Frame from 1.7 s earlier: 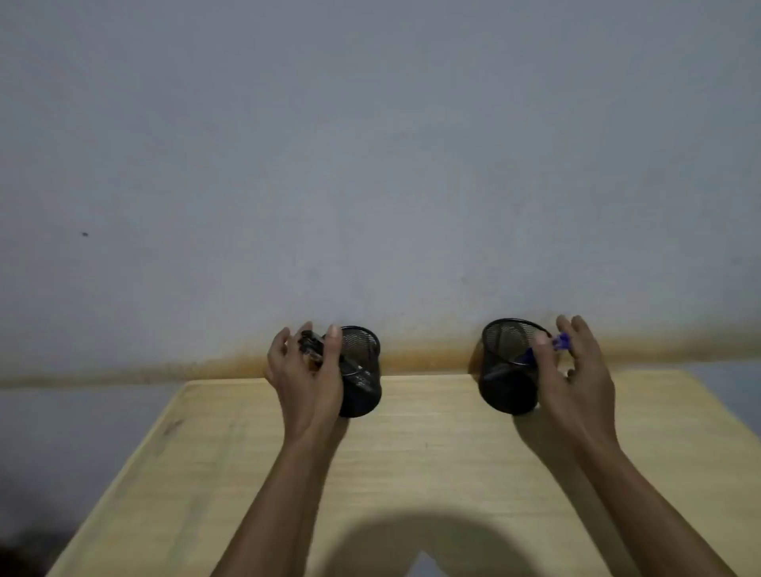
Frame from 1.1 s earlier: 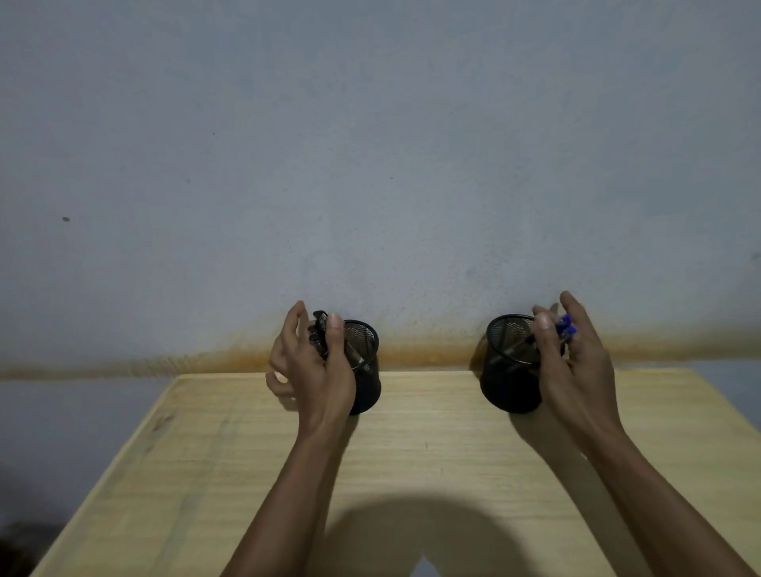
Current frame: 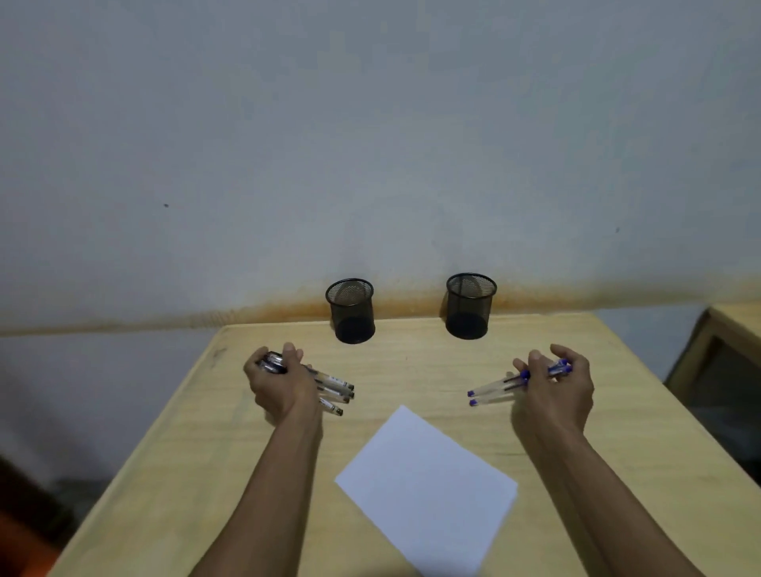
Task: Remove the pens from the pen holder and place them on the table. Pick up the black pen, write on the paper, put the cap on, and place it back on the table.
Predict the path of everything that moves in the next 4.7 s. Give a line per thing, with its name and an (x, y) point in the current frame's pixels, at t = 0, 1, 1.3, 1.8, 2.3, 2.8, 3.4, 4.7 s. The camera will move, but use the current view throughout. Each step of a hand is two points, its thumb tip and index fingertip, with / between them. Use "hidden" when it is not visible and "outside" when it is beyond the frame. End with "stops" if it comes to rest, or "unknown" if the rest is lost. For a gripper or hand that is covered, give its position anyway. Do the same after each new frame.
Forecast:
black gel pen: (319, 401) (306, 446) (306, 446) (299, 444) (417, 394) (476, 399) (564, 354) (446, 449)
black gel pen: (316, 389) (306, 416) stops
pair of blue gel pens: (520, 383) (512, 406) stops
clear pen cap with black clip: hidden hidden hidden hidden hidden (417, 409) (312, 391) (275, 439)
left hand: (285, 344)/(270, 349) (276, 384)/(246, 380) (238, 422)/(221, 415) (233, 433)/(224, 421) (241, 426)/(234, 411) (431, 410)/(433, 398) (311, 400)/(318, 394) (361, 509)/(367, 444)
right hand: (540, 353)/(551, 346) (529, 371)/(537, 362) (411, 382)/(414, 371) (321, 432)/(338, 451) (441, 388)/(440, 397) (510, 392)/(504, 398) (551, 345)/(540, 353) (399, 477)/(398, 465)

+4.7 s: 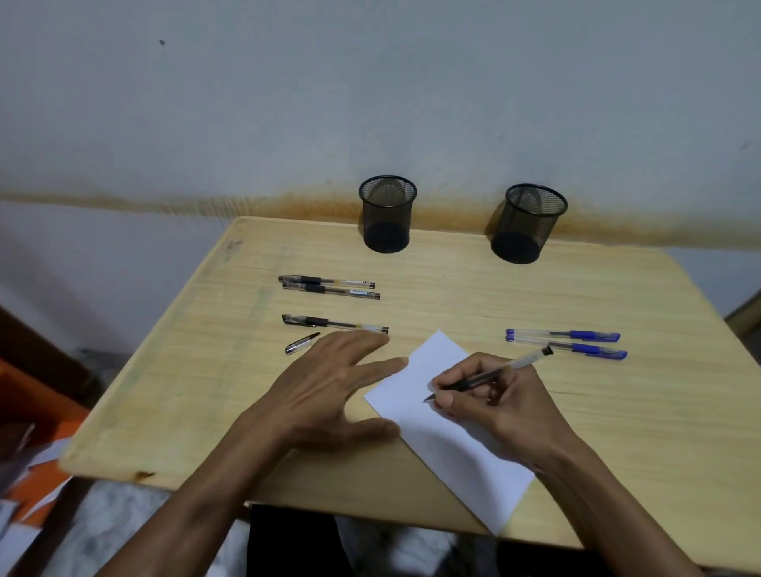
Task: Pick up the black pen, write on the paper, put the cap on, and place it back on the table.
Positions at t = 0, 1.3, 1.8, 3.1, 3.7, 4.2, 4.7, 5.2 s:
black gel pen: (490, 375) (444, 381) (447, 377) (531, 401) (549, 365) (521, 366) (479, 357) (461, 311)
clear pen cap with black clip: (302, 344) (302, 344) (302, 344) (306, 338) (437, 354) (442, 364) hidden hidden
left hand: (396, 424)/(403, 359) (397, 428)/(407, 357) (397, 426)/(405, 355) (303, 349)/(303, 336) (411, 356)/(427, 347) (433, 360)/(444, 353) (406, 353)/(415, 357) (352, 318)/(323, 283)
right hand: (440, 398)/(442, 386) (386, 392)/(401, 391) (392, 388)/(407, 390) (470, 403)/(478, 386) (506, 361)/(503, 354) (480, 364)/(480, 359) (502, 358)/(510, 348) (463, 304)/(469, 322)

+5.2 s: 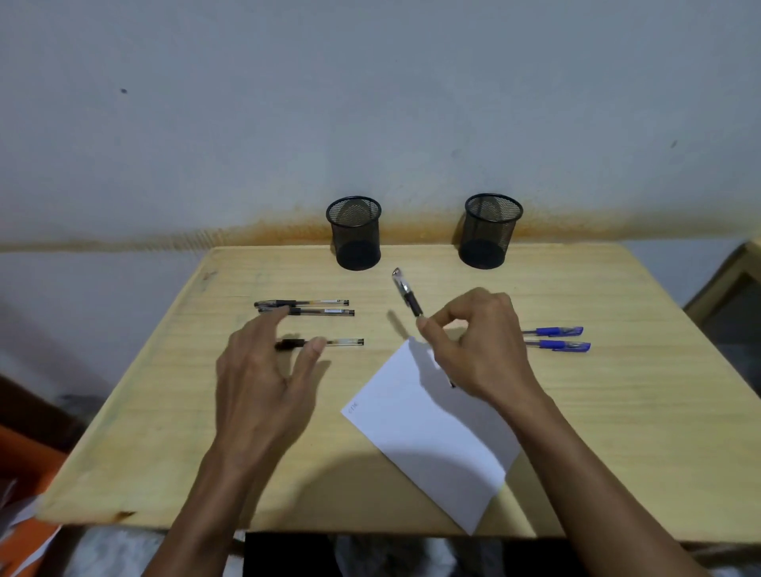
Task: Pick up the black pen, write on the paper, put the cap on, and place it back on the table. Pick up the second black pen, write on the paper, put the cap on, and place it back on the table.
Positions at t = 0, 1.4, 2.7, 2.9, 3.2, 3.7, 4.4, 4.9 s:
black gel pen: (422, 324) (393, 298) stops
black gel pen: (321, 341) (306, 342) (508, 317) (558, 294) (483, 365) (442, 375) (408, 374) (406, 373)
clear pen cap with black clip: hidden hidden (359, 357) (285, 342) (296, 356) (291, 357) (284, 358) (284, 358)
left hand: (318, 340)/(290, 310) (289, 358)/(234, 333) (359, 367)/(362, 358) (294, 352)/(287, 341) (299, 360)/(286, 351) (340, 394)/(324, 366) (366, 424)/(356, 395) (365, 425)/(356, 395)
right hand: (421, 316)/(430, 333) (312, 335)/(319, 336) (461, 317)/(457, 329) (512, 293)/(508, 300) (437, 374)/(444, 371) (390, 401)/(395, 388) (368, 395)/(377, 395) (371, 394)/(384, 395)

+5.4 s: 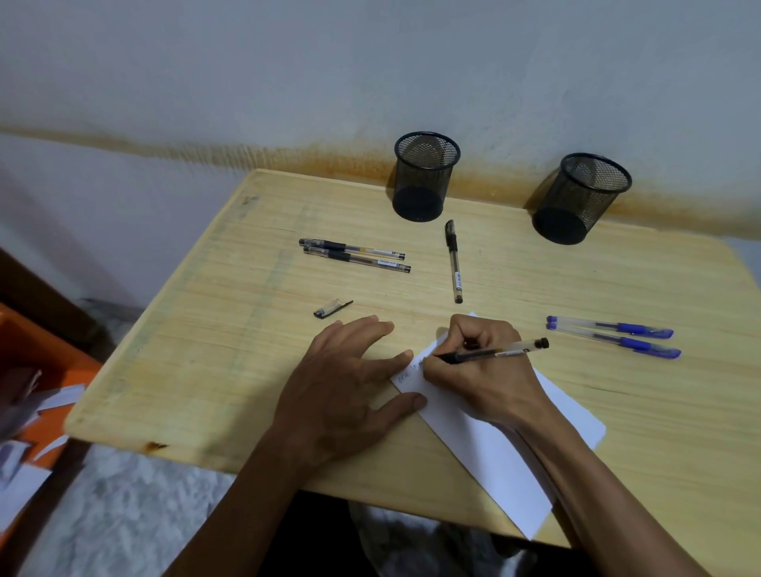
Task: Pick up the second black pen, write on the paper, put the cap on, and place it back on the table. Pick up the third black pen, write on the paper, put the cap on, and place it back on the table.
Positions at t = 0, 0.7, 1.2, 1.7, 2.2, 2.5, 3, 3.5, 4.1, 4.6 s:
black gel pen: (485, 352) (537, 356) (588, 375) (638, 328) (619, 343) (622, 346) (544, 350) (515, 268) (471, 253) (472, 264)
clear pen cap with black clip: (333, 308) (333, 308) (335, 306) (477, 319) (520, 348) (514, 346) hidden hidden hidden hidden
left hand: (419, 399)/(409, 361) (418, 383)/(399, 349) (321, 318)/(318, 318) (459, 326)/(463, 321) (516, 350)/(527, 339) (509, 348)/(524, 339) (490, 325)/(490, 323) (359, 302)/(325, 296) (355, 302)/(315, 277) (355, 300)/(315, 274)
right hand: (429, 363)/(444, 369) (470, 359)/(482, 357) (524, 373)/(531, 358) (574, 323)/(582, 317) (562, 346)/(563, 336) (579, 358)/(566, 342) (545, 355)/(544, 345) (520, 253)/(518, 283) (483, 253)/(485, 267) (382, 251)/(388, 253)

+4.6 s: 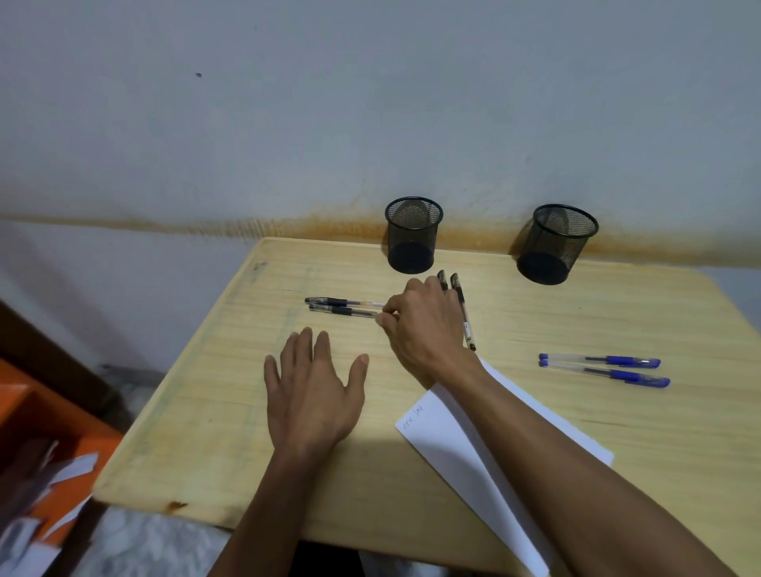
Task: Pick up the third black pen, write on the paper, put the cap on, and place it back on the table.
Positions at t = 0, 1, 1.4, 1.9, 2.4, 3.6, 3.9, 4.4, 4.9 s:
black gel pen: (359, 313) (481, 335) (556, 333) (557, 394) (498, 376) (490, 382) (492, 382) (498, 383) (489, 388)
clear pen cap with black clip: hidden (415, 347) (411, 357) (338, 354) (331, 355) stops
left hand: (358, 351)/(320, 329) (424, 349)/(431, 343) (406, 361)/(407, 361) (335, 356)/(330, 362) (425, 426)/(418, 394) (428, 430)/(420, 395) (427, 428)/(421, 395) (427, 427)/(420, 391) (321, 366)/(310, 348)
right hand: (379, 304)/(386, 305) (486, 334)/(488, 318) (513, 333)/(509, 339) (484, 397)/(499, 388) (446, 401)/(451, 393) (441, 403)/(458, 404) (441, 398)/(459, 401) (447, 391)/(457, 392) (452, 390)/(448, 382)

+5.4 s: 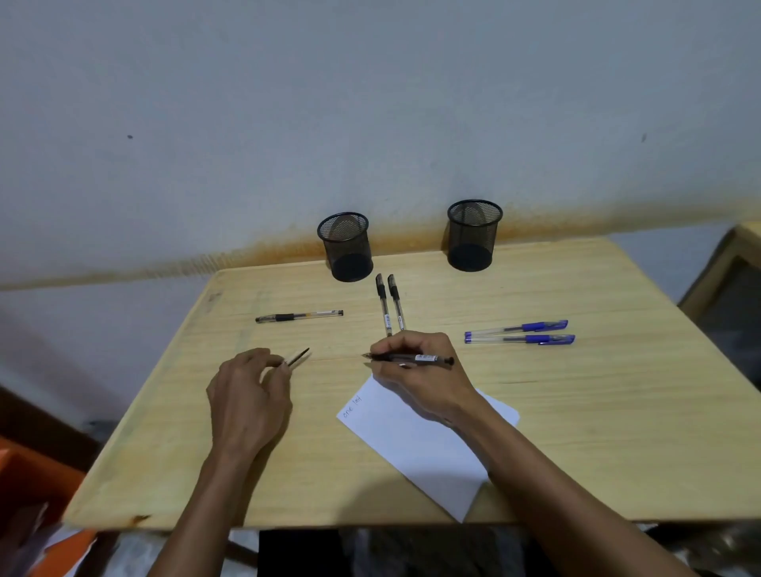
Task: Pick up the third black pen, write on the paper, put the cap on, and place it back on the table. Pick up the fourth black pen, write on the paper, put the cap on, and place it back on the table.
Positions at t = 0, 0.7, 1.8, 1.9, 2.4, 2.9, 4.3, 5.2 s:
black gel pen: (409, 358) (483, 329) (462, 322) (470, 332) (662, 368) outside hidden hidden
clear pen cap with black clip: (296, 358) (414, 344) hidden hidden hidden hidden hidden hidden
left hand: (283, 370)/(282, 368) (388, 351)/(396, 339) (398, 332)/(404, 328) (412, 334)/(416, 331) (608, 357)/(589, 325) outside/(755, 400) (750, 412)/(709, 371) (321, 361)/(298, 344)
right hand: (374, 367)/(373, 359) (444, 328)/(444, 328) (495, 309)/(523, 271) (488, 327)/(490, 298) (656, 367)/(662, 358) outside outside (362, 314)/(365, 294)

